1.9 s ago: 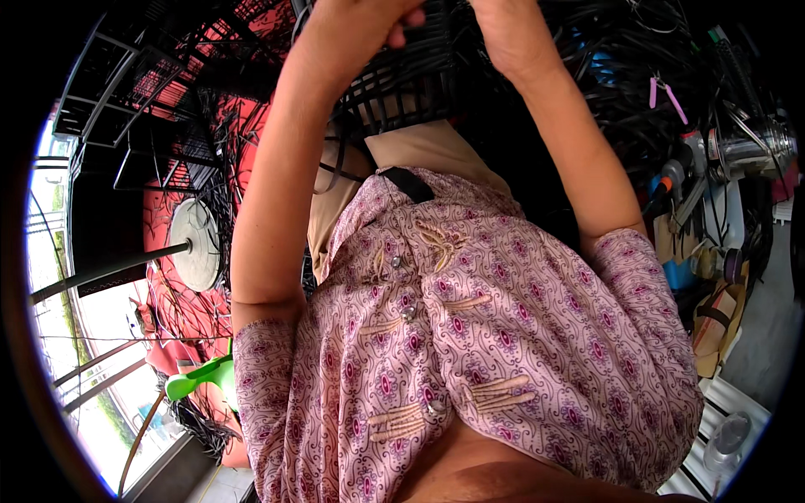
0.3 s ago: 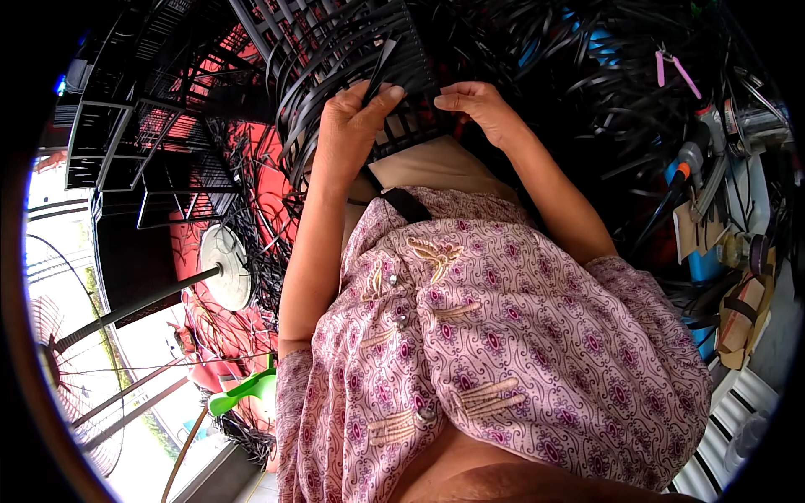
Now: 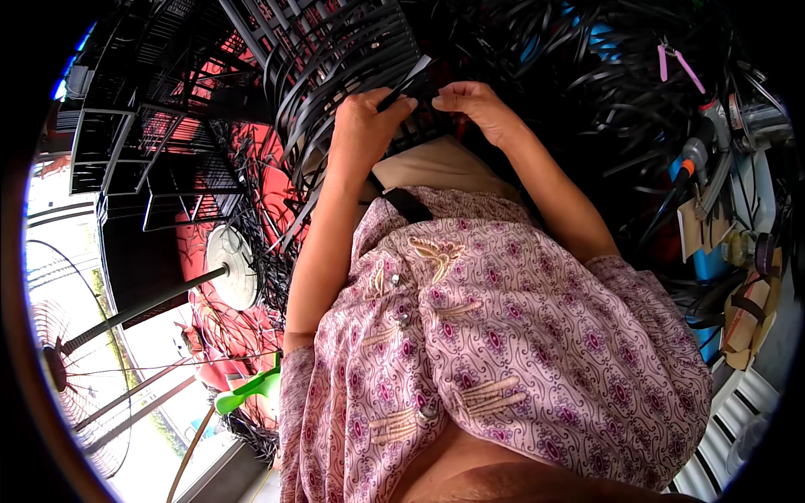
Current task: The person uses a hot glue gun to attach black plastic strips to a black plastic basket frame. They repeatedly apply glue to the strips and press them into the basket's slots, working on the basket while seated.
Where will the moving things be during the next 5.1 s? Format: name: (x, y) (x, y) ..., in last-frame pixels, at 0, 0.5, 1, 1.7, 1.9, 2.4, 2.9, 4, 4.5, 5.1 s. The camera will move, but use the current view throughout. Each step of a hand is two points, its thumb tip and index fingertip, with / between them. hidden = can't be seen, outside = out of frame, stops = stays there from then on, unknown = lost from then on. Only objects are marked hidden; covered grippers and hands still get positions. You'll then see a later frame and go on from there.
black woven basket frame: (346, 50) (335, 44) (347, 42) (359, 73) (357, 70) (355, 77) (355, 78) (362, 75) (358, 89) (358, 89)
gray and red gun tool: (707, 132) (707, 132) (715, 131) (735, 160) (606, 121) (487, 150) (484, 146) (485, 139) (553, 134) (532, 138)
black plastic strip: (402, 86) (400, 81) (409, 77) (413, 72) (413, 72) (415, 77) (420, 78) (419, 80) (325, 121) (309, 135)
left hand: (412, 105)/(402, 107) (413, 99)/(393, 103) (417, 94)/(395, 102) (419, 96)/(406, 102) (419, 95)/(407, 100) (418, 95)/(403, 106) (420, 101)/(406, 95) (421, 92)/(404, 103) (342, 116)/(366, 119) (331, 130)/(331, 135)
right hand: (433, 102)/(435, 100) (614, 80)/(617, 66) (694, 123)/(714, 143) (722, 170)/(723, 156) (587, 157)/(597, 149) (503, 175)/(505, 139) (495, 173)/(505, 126) (498, 161)/(505, 126) (543, 172)/(558, 154) (526, 174)/(541, 157)

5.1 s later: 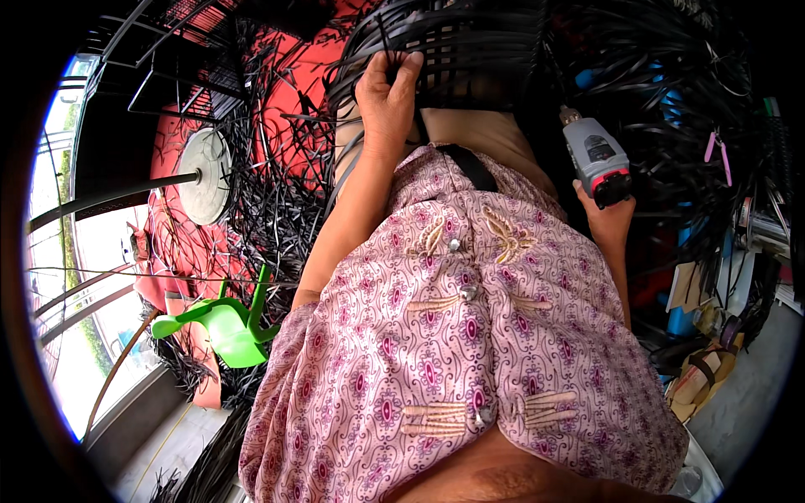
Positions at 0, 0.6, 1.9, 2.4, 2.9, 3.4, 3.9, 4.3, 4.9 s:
black woven basket frame: (459, 38) (459, 38) (459, 38) (465, 16) (472, 8) outside outside (490, 3) outside
gray and red gun tool: (596, 157) (656, 152) (722, 193) (715, 190) (715, 190) (715, 190) (713, 185) (718, 197) (719, 196)
black plastic strip: (387, 53) (418, 72) (340, 53) (338, 54) (337, 49) (485, 111) (495, 93) (482, 50) (489, 6)
left hand: (415, 59)/(411, 63) (427, 81)/(418, 67) (359, 61)/(378, 70) (355, 57)/(372, 73) (357, 53)/(372, 67) (480, 126)/(475, 115) (498, 107)/(493, 93) (492, 64)/(484, 54) (484, 24)/(485, 23)
right hand: (575, 184)/(592, 176) (627, 168)/(639, 167) (720, 175)/(744, 190) (420, 87)/(414, 81) (424, 82)/(423, 79) (588, 115)/(589, 105) (703, 171)/(710, 192) (710, 187)/(715, 197) (531, 63)/(526, 52)

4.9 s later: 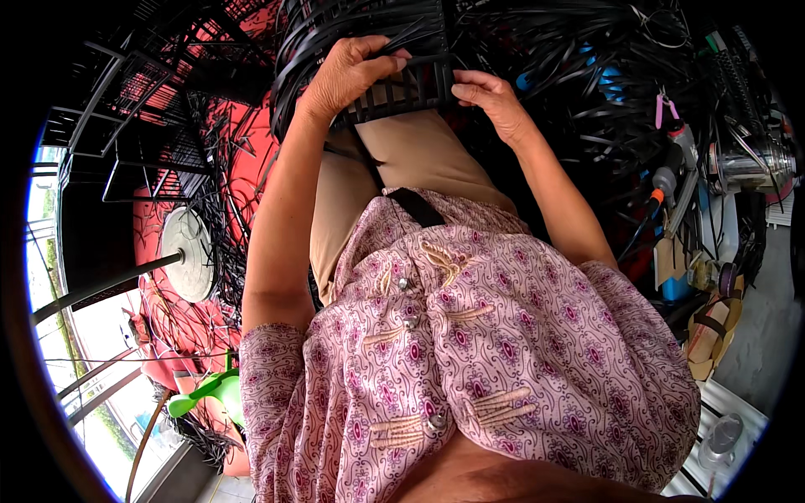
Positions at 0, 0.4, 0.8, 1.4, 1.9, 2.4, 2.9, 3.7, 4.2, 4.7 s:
black woven basket frame: (377, 28) (385, 22) (383, 22) (384, 27) (385, 35) (387, 36) (383, 44) (370, 74) (369, 82) (367, 83)
gray and red gun tool: (677, 153) (677, 153) (677, 153) (677, 153) (677, 153) (677, 153) (676, 151) (645, 145) (507, 166) (504, 161)
black plastic strip: (400, 45) (397, 45) (401, 43) (409, 59) (412, 80) (415, 82) (416, 79) (423, 77) stops
left hand: (398, 65)/(402, 62) (401, 63)/(403, 64) (402, 67)/(406, 66) (422, 81)/(411, 96) (426, 105)/(407, 104) (427, 102)/(407, 102) (428, 100)/(407, 96) (425, 98)/(410, 92) (423, 105)/(412, 97) (425, 105)/(413, 94)
right hand: (455, 88)/(450, 76) (447, 83)/(444, 79) (446, 84)/(441, 79) (457, 102)/(447, 90) (465, 110)/(446, 93) (462, 100)/(452, 91) (661, 149)/(682, 158) (620, 179)/(634, 168) (518, 193)/(527, 155) (516, 186)/(526, 146)

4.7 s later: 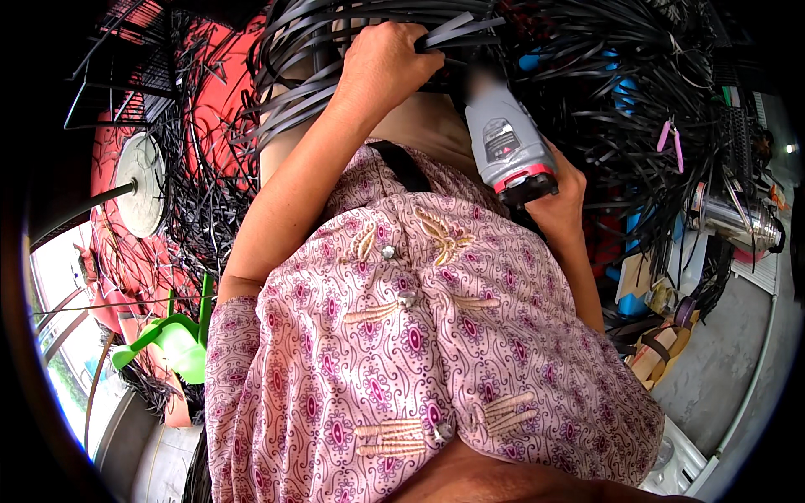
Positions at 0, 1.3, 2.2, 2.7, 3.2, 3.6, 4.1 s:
black woven basket frame: (377, 19) outside (407, 5) (407, 3) outside outside outside
gray and red gun tool: (507, 141) (565, 152) (503, 150) (502, 143) (499, 140) (540, 152) (547, 158)
black plastic strip: (443, 33) (353, 26) (424, 56) (427, 55) (430, 55) (361, 43) (335, 37)
left hand: (436, 59)/(424, 44) (395, 21)/(433, 57) (434, 74)/(413, 72) (436, 74)/(417, 71) (437, 74)/(417, 71) (407, 43)/(420, 61) (323, 17)/(394, 35)
right hand: (511, 170)/(533, 132) (542, 177)/(553, 183) (506, 177)/(524, 143) (507, 169)/(525, 138) (502, 168)/(520, 140) (525, 186)/(537, 173) (526, 186)/(536, 186)

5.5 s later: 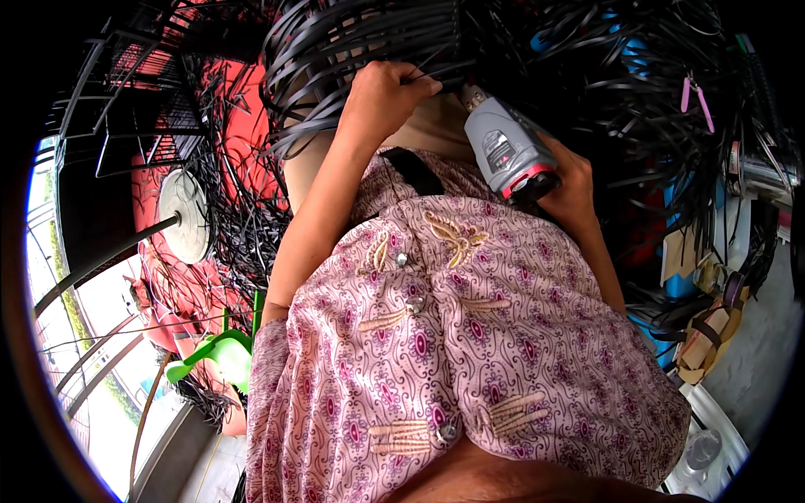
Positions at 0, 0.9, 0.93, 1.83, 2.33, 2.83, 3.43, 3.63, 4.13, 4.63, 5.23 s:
black woven basket frame: (377, 28) (372, 31) (372, 31) (362, 10) (362, 10) (374, 33) stops
gray and red gun tool: (508, 147) (495, 143) (495, 143) (554, 136) (555, 137) (532, 147) (500, 147) (501, 145) stops
black plastic strip: (421, 69) (435, 73) (435, 73) (358, 60) (375, 52) (440, 85) (436, 72) stops
left hand: (433, 85)/(420, 88) (438, 80)/(422, 82) (439, 80)/(422, 82) (320, 79)/(359, 74) (361, 69)/(378, 69) (438, 93)/(423, 94) (430, 87)/(420, 89) stops
right hand: (522, 171)/(533, 133) (522, 162)/(525, 128) (521, 162)/(523, 128) (544, 172)/(556, 153) (545, 176)/(557, 156) (536, 175)/(544, 144) (516, 169)/(526, 133) (516, 166)/(527, 131) (518, 165)/(528, 131) (519, 163)/(527, 129) (525, 160)/(527, 129)

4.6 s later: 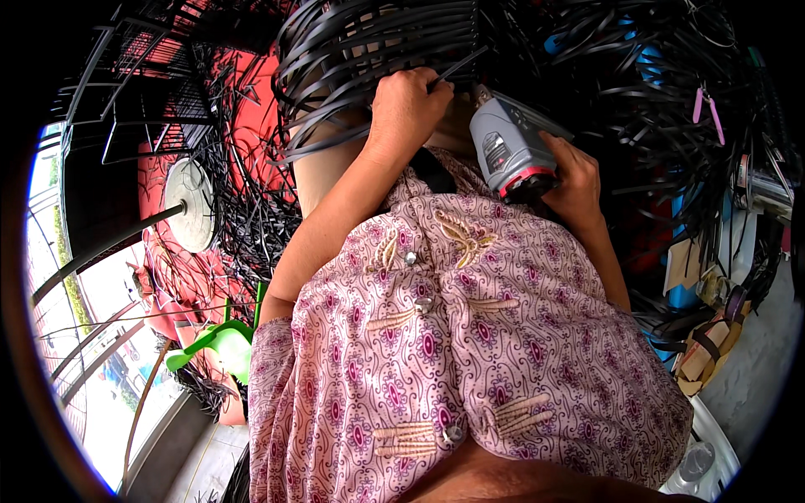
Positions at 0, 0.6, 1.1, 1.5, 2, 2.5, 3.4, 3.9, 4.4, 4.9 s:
black woven basket frame: (387, 28) (389, 26) (395, 7) outside outside outside outside hidden hidden hidden
gray and red gun tool: (511, 146) (511, 142) (727, 162) (710, 185) (715, 192) stops
black plastic strip: (453, 69) (456, 68) (435, 65) (432, 100) (212, 103) hidden (575, 170) (555, 164) (542, 154) hidden
left hand: (447, 85)/(436, 87) (449, 84)/(436, 86) (439, 78)/(432, 86) (419, 104)/(416, 87) (559, 43)/(584, 14) unknown
right hand: (531, 166)/(541, 132) (537, 163)/(541, 133) (710, 176)/(723, 161) (697, 182)/(721, 191) (393, 164)/(373, 129) (498, 139)/(491, 132) (596, 111)/(582, 109) (566, 115)/(548, 117) (549, 108)/(533, 118) (554, 113)/(539, 123)

